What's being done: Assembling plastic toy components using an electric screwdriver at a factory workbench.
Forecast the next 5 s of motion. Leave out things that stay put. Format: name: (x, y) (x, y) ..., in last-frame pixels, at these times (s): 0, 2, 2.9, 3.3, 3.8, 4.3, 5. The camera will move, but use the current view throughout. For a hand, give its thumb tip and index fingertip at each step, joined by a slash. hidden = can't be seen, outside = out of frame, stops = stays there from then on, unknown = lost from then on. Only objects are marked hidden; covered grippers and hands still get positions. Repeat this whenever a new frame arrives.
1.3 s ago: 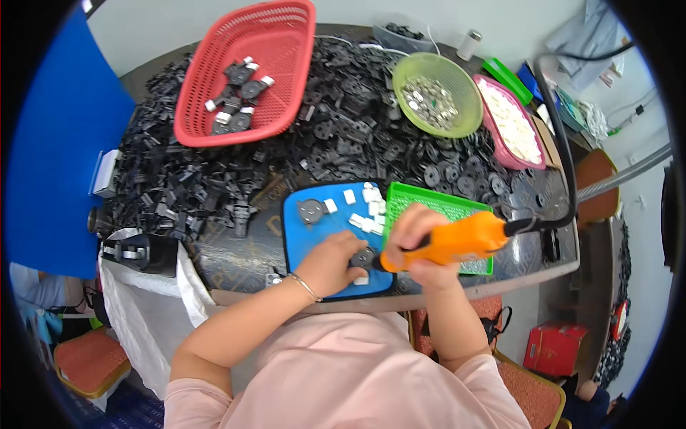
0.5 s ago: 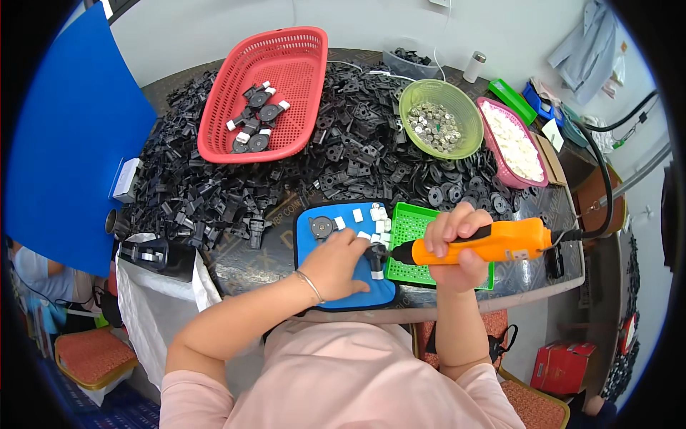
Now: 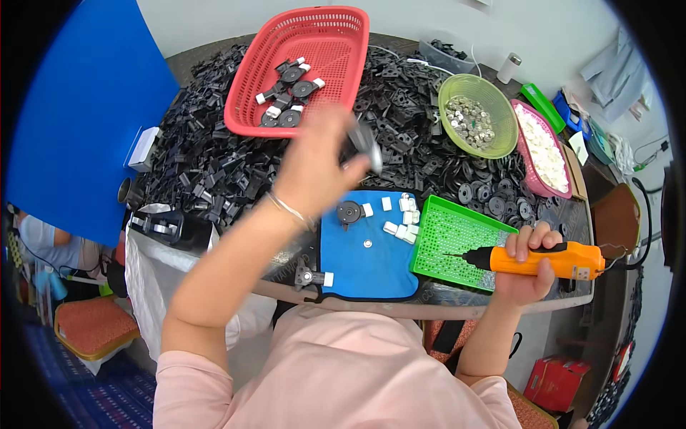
orange electric screwdriver: (547, 261) (544, 266) (534, 256) (528, 251) (507, 244) (512, 244) (470, 268)
black round toy assembly with white cap: (362, 139) (293, 53) stops
black toy assembly with white cap: (308, 277) (308, 277) (385, 263) (385, 264) (397, 268) stops
black round cover disc: hidden (462, 178) (376, 263) (376, 264) (388, 269) stops
left hand: (360, 170)/(351, 140) (461, 188)/(461, 180) (379, 281)/(375, 245) (378, 281)/(376, 254) (384, 287)/(391, 257) stops

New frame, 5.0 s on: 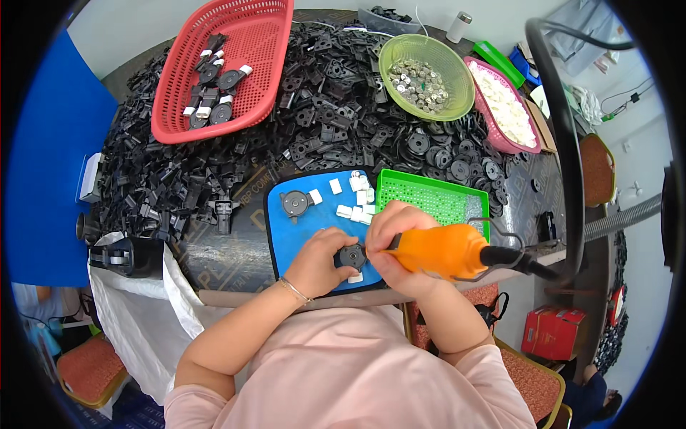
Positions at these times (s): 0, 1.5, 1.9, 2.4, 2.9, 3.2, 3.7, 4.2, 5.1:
orange electric screwdriver: (437, 251) (461, 247) (410, 250) (490, 228) (474, 234) (472, 236) (444, 260) (430, 263) (552, 225)
black round toy assembly with white cap: (295, 203) (295, 203) (295, 203) (295, 203) (295, 203) (295, 203) (295, 203) (295, 203) (209, 42)
black toy assembly with white cap: (353, 257) (353, 257) (347, 258) (352, 257) (352, 257) (352, 257) (354, 257) (350, 257) (245, 64)
black round cover disc: (353, 255) (353, 255) (347, 256) (352, 255) (352, 255) (352, 254) (354, 255) (349, 255) (239, 58)
right hand: (366, 257)/(380, 246) (398, 263)/(409, 237) (349, 261)/(359, 249) (436, 248)/(445, 224) (421, 249)/(431, 229) (421, 250)/(430, 234) (375, 283)/(384, 260) (374, 291)/(375, 269) (552, 224)/(552, 206)

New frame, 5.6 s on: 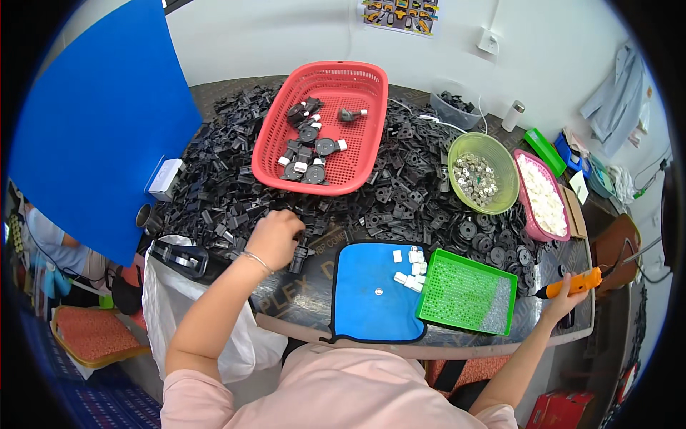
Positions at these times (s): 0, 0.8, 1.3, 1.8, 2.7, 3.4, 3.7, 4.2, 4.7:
green perforated screw tray: (468, 293) (489, 294) stops
black plastic housing: (297, 233) (357, 294) (340, 305) (377, 284) (378, 302) (384, 301) (380, 297) (380, 295) (364, 280)
black triangular plate with holes: hidden hidden hidden (443, 237) (378, 299) (384, 298) (380, 295) (380, 293) (363, 279)
left hand: (293, 242)/(300, 229) (343, 289)/(354, 281) (332, 298)/(338, 288) (367, 287)/(373, 273) (364, 281)/(381, 291) (373, 301)/(378, 292) (369, 300)/(375, 289) (368, 301)/(374, 287) (355, 289)/(360, 274)
right hand: (569, 276)/(583, 275) (443, 321)/(442, 311) (408, 304)/(415, 294) (445, 237)/(447, 233) (398, 320)/(395, 315) (386, 313)/(390, 293) (386, 306)/(384, 297) (387, 305)/(386, 293) (387, 280)/(391, 273)

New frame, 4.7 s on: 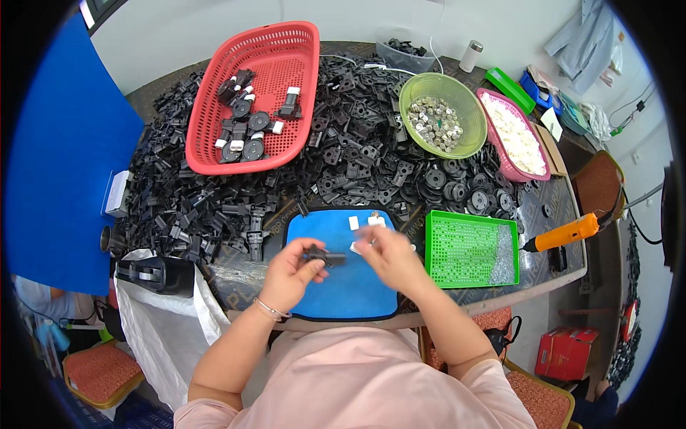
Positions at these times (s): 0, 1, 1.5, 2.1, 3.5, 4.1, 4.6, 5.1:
black plastic housing: (324, 257) (334, 235) (311, 237) (296, 246) stops
black triangular plate with holes: (324, 255) (336, 237) (311, 234) (295, 241) stops
small white plastic cap: hidden hidden (323, 249) (307, 264) stops
black plastic housing: hidden hidden hidden (260, 239) (340, 251) (344, 251) (343, 259) (345, 264)
black triangular plate with holes: hidden hidden hidden (404, 196) (339, 247) (344, 247) (343, 256) (345, 261)
left hand: (322, 265)/(324, 248) (330, 248)/(339, 234) (321, 235)/(317, 218) (263, 251)/(261, 232) (313, 227)/(337, 229) (335, 257)/(336, 235) (335, 265)/(336, 244) (336, 275)/(338, 252)
right hand: (355, 250)/(359, 241) (369, 243)/(361, 230) (382, 227)/(379, 217) (399, 206)/(404, 192) (362, 247)/(363, 237) (357, 256)/(352, 246) (356, 263)/(354, 252) (359, 269)/(359, 259)

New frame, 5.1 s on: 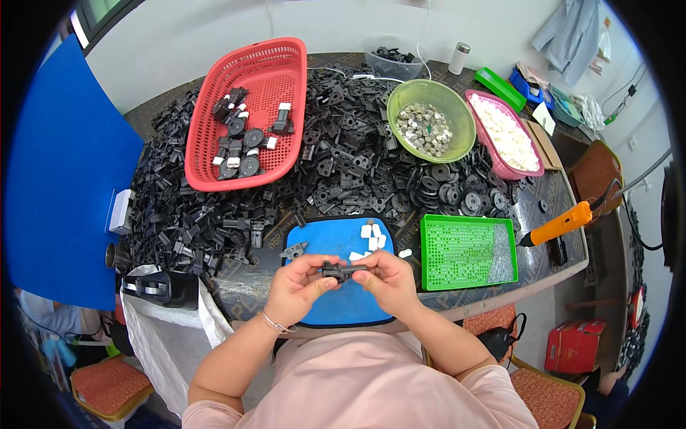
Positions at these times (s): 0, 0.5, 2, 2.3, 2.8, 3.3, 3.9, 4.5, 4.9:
black plastic housing: (341, 271) (338, 265) (305, 245) (323, 246) (342, 243) (326, 242) stops
black triangular plate with holes: (341, 268) (338, 262) (305, 243) (323, 245) stops
small white plastic cap: hidden hidden (328, 246) (330, 249) (333, 254) (335, 260) stops
black plastic housing: hidden hidden hidden hidden hidden hidden (257, 228) (313, 273) (310, 307)
small round metal insert: hidden hidden hidden hidden hidden hidden (370, 225) (370, 236) (332, 240)
left hand: (333, 282)/(334, 260) (330, 276)/(326, 254) (303, 254)/(306, 238) (319, 254)/(323, 239) (332, 253)/(339, 236) (305, 238)/(300, 226) (257, 236)/(255, 219) (314, 269)/(311, 258) (318, 307)/(316, 298)
right hand: (355, 275)/(355, 266) (355, 274)/(362, 263) (333, 250)/(331, 238) (334, 253)/(331, 243) (335, 254)/(335, 242) (362, 259)/(363, 235) (380, 223)/(377, 217) (374, 242)/(375, 232) (342, 241)/(342, 238)

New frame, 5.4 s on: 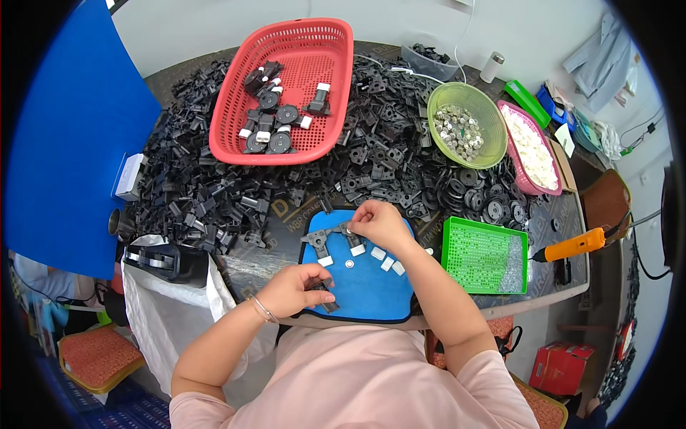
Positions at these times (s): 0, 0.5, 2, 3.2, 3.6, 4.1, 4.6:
black plastic housing: (324, 295) (324, 294) (317, 292) (335, 254) (325, 259) (339, 267) (348, 273)
left hand: (332, 299)/(331, 288) (331, 297)/(330, 285) (325, 294)/(324, 283) (323, 242)/(325, 231) (317, 252)/(319, 241) (328, 252)/(334, 247) (336, 259)/(343, 257)
right hand: (352, 227)/(358, 223) (373, 251)/(369, 241) (414, 221)/(418, 204) (448, 89)/(473, 80) (416, 206)/(413, 194) (412, 212)/(407, 194) (390, 194)/(391, 174)

